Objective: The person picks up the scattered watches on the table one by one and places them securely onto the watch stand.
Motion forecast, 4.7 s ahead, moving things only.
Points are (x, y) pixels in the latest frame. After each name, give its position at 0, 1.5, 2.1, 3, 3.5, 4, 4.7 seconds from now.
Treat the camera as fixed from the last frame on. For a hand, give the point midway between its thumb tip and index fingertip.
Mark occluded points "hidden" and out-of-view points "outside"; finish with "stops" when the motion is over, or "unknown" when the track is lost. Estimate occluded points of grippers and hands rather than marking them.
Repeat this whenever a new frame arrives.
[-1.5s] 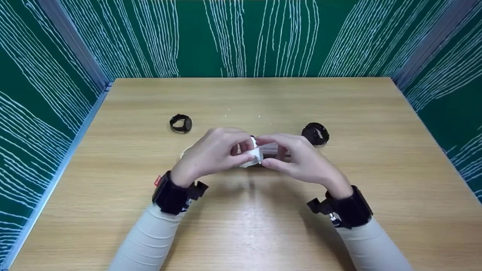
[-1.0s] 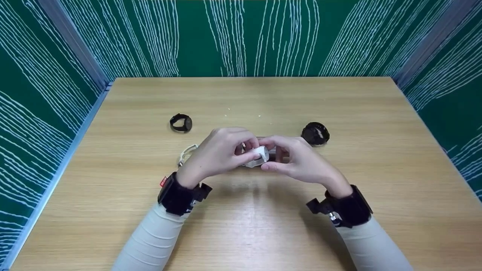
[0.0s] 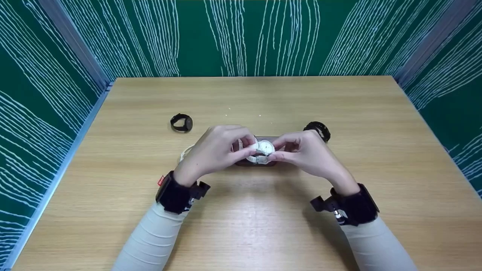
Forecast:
white watch with a white strap: (263, 151) (264, 150) (289, 131) (306, 128) (304, 134) (301, 138) (300, 141)
left hand: (263, 148) (259, 142) (230, 133) (234, 139) stops
right hand: (278, 154) (280, 151) (305, 134) (319, 131) (316, 138) (316, 144) (314, 149)

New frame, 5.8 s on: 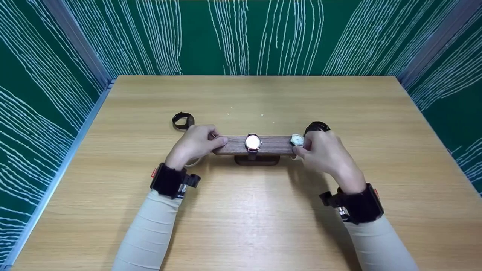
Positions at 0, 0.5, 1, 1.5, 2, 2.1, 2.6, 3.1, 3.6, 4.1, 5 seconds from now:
white watch with a white strap: (297, 142) (294, 141) (292, 141) (289, 141) (285, 141) (285, 141) (283, 141) (280, 142) (277, 141) (275, 141) (272, 142)
right hand: (310, 151) (307, 151) (303, 152) (301, 151) (298, 151) (298, 151) (296, 150) (294, 151) (291, 151) (288, 151) (283, 151)

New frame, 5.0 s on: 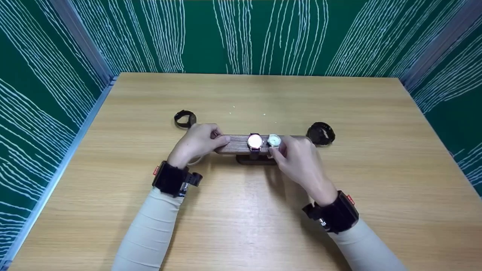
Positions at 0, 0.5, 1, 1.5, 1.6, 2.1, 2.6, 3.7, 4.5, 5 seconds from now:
left hand: (237, 139) (236, 139) (236, 139) (236, 139) (236, 139) (236, 139) (235, 140) (216, 130) (208, 145) (208, 146)
right hand: (285, 151) (284, 151) (283, 152) (283, 152) (283, 152) (284, 153) (283, 154) (293, 139) (300, 123) (300, 124)

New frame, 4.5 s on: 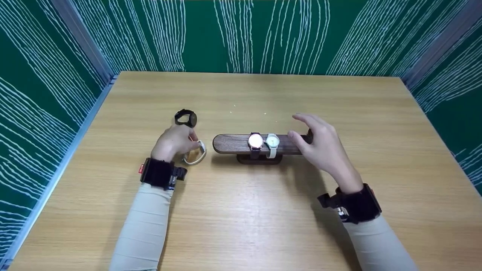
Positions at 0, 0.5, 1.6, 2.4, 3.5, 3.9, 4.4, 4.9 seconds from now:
white watch with a white strap: (196, 152) (197, 154) (218, 126) (256, 138) (260, 144) (260, 145) stops
left hand: (208, 144) (209, 145) (228, 120) (262, 135) (263, 139) (262, 141) stops
right hand: (301, 123) (301, 123) (291, 126) (273, 141) (274, 149) stops

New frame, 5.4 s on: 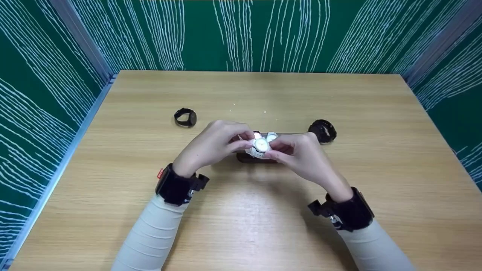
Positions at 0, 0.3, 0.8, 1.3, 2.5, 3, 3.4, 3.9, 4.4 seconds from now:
white watch with a white strap: (260, 148) (260, 147) (264, 144) (289, 126) (313, 127) (311, 131) (310, 134) (309, 136) (308, 138)
left hand: (262, 142) (263, 141) (260, 136) (236, 129) (237, 138) stops
right hand: (274, 151) (275, 150) (280, 145) (305, 129) (326, 127) (323, 134) (322, 138) (321, 143) (320, 145)

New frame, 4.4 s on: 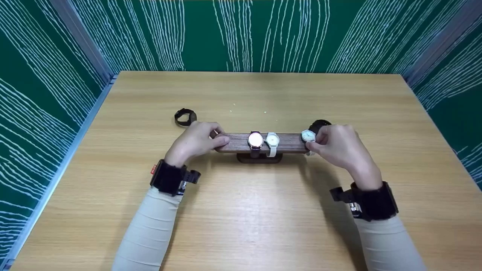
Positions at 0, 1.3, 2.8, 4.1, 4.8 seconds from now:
white watch with a white strap: (308, 138) (306, 139) (303, 140) (298, 140) (295, 140)
right hand: (321, 145) (319, 147) (315, 149) (311, 149) (308, 149)

